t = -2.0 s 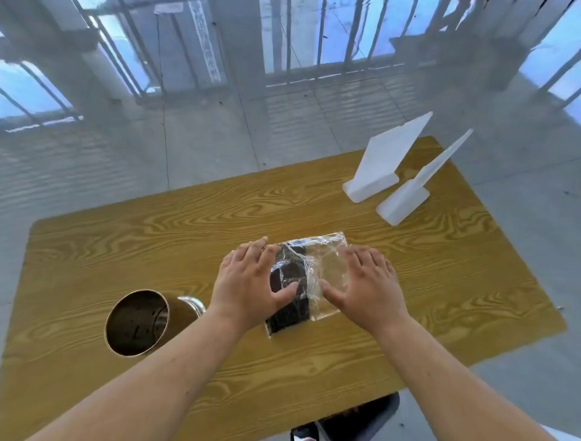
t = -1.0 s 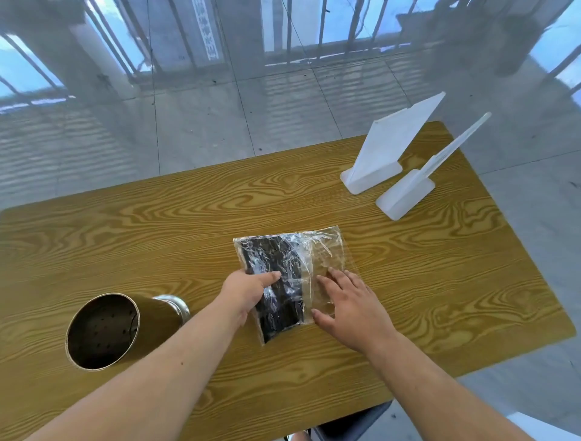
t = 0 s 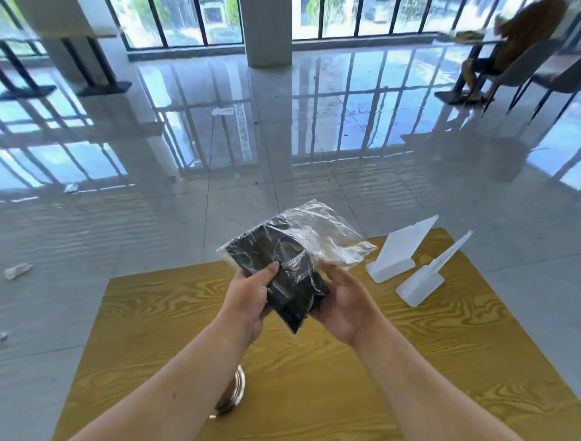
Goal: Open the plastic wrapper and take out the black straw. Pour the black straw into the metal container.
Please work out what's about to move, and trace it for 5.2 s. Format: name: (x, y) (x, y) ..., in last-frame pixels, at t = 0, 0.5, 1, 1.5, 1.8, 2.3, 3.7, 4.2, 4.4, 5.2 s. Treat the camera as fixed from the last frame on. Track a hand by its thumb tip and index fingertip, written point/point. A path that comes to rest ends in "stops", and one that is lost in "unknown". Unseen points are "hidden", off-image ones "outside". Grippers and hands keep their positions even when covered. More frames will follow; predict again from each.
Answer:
clear plastic bag: (298, 253) (264, 218) (209, 180) (205, 153) (206, 139) (167, 158) (132, 158) (134, 153) (98, 131) (109, 103)
bundle of black straws: (280, 273) (244, 242) (169, 185) (217, 231) (215, 223) (233, 207) (234, 207) (218, 190) (220, 189) (223, 172)
left hand: (278, 270)/(272, 264) (214, 219)/(151, 195) (266, 252)/(234, 191) (248, 207)/(238, 189) (215, 180)/(214, 181) (32, 72)/(35, 75) outside/(25, 126) outside/(7, 88) outside outside
right hand: (316, 259)/(295, 267) (281, 232)/(275, 213) (232, 197)/(225, 192) (240, 184)/(230, 177) (229, 187)/(231, 174) (282, 194)/(268, 177) (278, 189)/(268, 169) (273, 168)/(258, 144) (277, 164)/(262, 141) (290, 80)/(280, 91)

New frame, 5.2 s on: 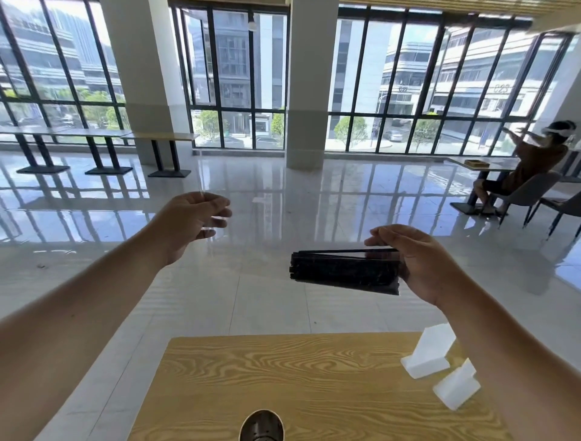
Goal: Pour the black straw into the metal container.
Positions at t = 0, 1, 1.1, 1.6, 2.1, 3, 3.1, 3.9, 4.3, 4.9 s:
clear plastic bag: (304, 236) (307, 337) (308, 342) (299, 365) (302, 373) (342, 397) stops
bundle of black straws: (345, 272) (338, 376) (337, 382) (331, 411) (332, 418) outside outside outside (383, 440) outside
single black straw: hidden hidden hidden hidden hidden (262, 430) (263, 431) (265, 434) (261, 430) (250, 423)
left hand: (223, 201)/(229, 206) (235, 306)/(240, 324) (221, 311)/(245, 332) (233, 377)/(237, 378) (233, 395)/(239, 398) (275, 426)/(281, 430) (275, 428)/(281, 433) (274, 432)/(283, 436) (247, 415)/(262, 431) (239, 403)/(238, 415)
right hand: (382, 230)/(372, 231) (363, 328)/(356, 331) (362, 333)/(356, 336) (350, 358)/(345, 363) (350, 368)/(345, 374) (397, 392)/(392, 398) (397, 392)/(392, 400) (401, 388)/(396, 395) (397, 389)/(392, 396) (395, 394)/(390, 400)

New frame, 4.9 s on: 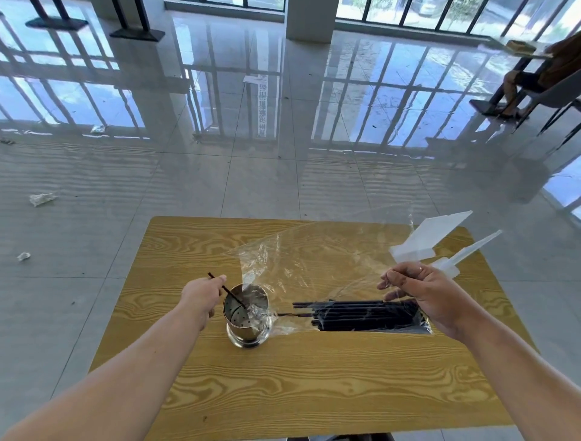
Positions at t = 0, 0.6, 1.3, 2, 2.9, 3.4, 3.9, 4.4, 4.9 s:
clear plastic bag: (334, 273) (330, 271) (333, 266) (333, 264) (334, 257) (334, 255) (322, 251) (319, 245) (312, 242)
bundle of black straws: (368, 316) (363, 309) (365, 308) (364, 303) (366, 299) (363, 299) (350, 296) (339, 292) (330, 289)
single black straw: (231, 294) (243, 303) (243, 303) (243, 303) (243, 303) hidden hidden hidden hidden
single black straw: (298, 315) (260, 326) (273, 314) (253, 277) (249, 297) (244, 301) stops
left hand: (223, 275)/(223, 286) (221, 275)/(213, 273) (251, 342)/(246, 330) (244, 296)/(246, 298) (257, 268)/(256, 272) (248, 274)/(249, 282) (234, 268)/(237, 273) (231, 268)/(234, 273) (223, 264)/(229, 270)
right hand: (392, 275)/(383, 280) (388, 268)/(380, 275) (389, 268)/(382, 274) (392, 261)/(384, 267) (392, 258)/(384, 264) (397, 253)/(389, 258) (385, 247)/(378, 254) (378, 240)/(373, 246) (371, 235)/(366, 243)

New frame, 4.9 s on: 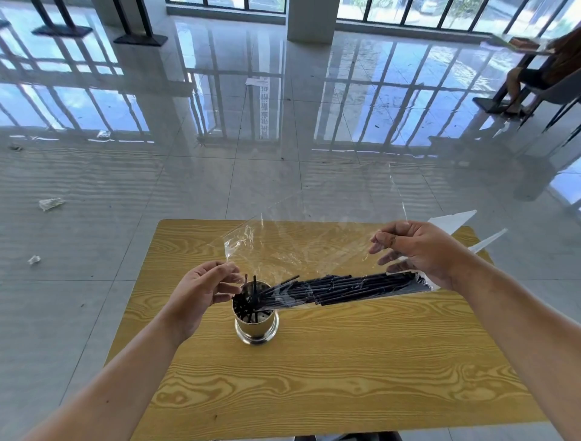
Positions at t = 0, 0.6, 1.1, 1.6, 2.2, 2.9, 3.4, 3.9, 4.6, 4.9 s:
clear plastic bag: (320, 244) (320, 241) (319, 237) (318, 235) (307, 231) (302, 227) (292, 223) (284, 223) (271, 218) (267, 217)
bundle of black straws: (338, 289) (338, 285) (332, 284) (328, 281) (319, 280) (315, 279) (307, 282) (296, 285) (282, 286) (277, 287)
left hand: (233, 265)/(239, 272) (218, 271)/(236, 279) (248, 297)/(247, 288) (247, 298)/(247, 287) (223, 288)/(231, 282) (242, 302)/(241, 284) (247, 307)/(247, 288) (250, 309)/(248, 281) (258, 306)/(254, 273) (262, 306)/(259, 274)
right hand: (377, 236)/(373, 243) (374, 230)/(371, 238) (371, 225)/(368, 233) (366, 219)/(364, 226) (358, 214)/(356, 221) (345, 209)/(344, 217) (332, 207)/(330, 212) (323, 201)/(322, 208) (305, 194)/(305, 200) (297, 192)/(298, 199)

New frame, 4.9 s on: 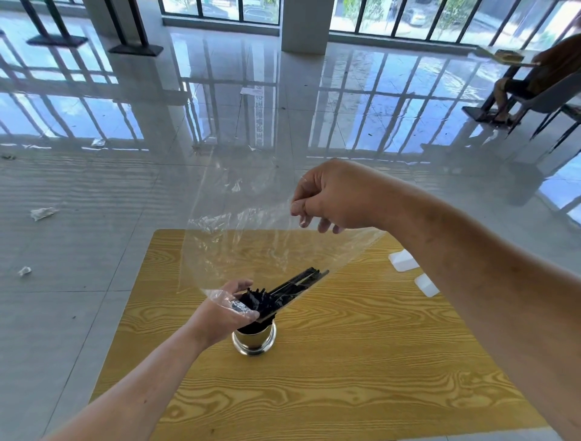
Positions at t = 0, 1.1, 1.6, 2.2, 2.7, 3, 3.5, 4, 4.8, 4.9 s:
clear plastic bag: (263, 229) (283, 227) (281, 232) (263, 230) (257, 227) (260, 224) (259, 242) (256, 234) (251, 239) (248, 237)
bundle of black straws: (274, 298) (282, 288) (263, 308) (252, 311) (247, 311) stops
left hand: (259, 318)/(256, 285) (278, 296)/(284, 274) (239, 318)/(254, 314) (226, 322)/(237, 296) (226, 308)/(231, 308) (225, 309)/(232, 310) (221, 316)/(225, 312) (227, 320)/(232, 319) (218, 319)/(223, 320) (215, 322)/(221, 324)
right hand: (293, 206)/(294, 213) (302, 214)/(304, 220) (311, 208)/(314, 214) (283, 208)/(286, 214) (277, 199)/(280, 205) (286, 187)/(290, 195) (280, 211)/(282, 218) (275, 199)/(277, 207) (262, 206)/(264, 212) (259, 200)/(262, 206)

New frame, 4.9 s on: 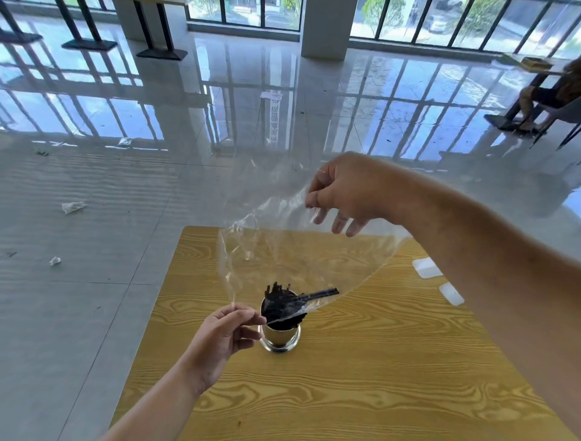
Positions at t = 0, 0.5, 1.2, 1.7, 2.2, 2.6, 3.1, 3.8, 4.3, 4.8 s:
clear plastic bag: (292, 235) (300, 228) (306, 220) (305, 223) (304, 221) (304, 221) (287, 218) (294, 229) (305, 242) (320, 220)
left hand: (256, 314)/(259, 317) (252, 306)/(256, 312) (263, 316)/(269, 306) (288, 314)/(285, 305) (295, 310)/(289, 303) (287, 303)/(292, 289) (286, 295)/(289, 287) (300, 317)/(274, 286) (302, 319)/(295, 307) (280, 312)/(282, 303)
right hand: (308, 199)/(311, 205) (318, 194)/(320, 200) (323, 183)/(325, 189) (322, 190)/(322, 197) (318, 193)/(320, 199) (316, 197)/(318, 203) (302, 190)/(303, 196) (317, 200)/(316, 208) (321, 218)/(320, 224) (345, 187)/(344, 194)

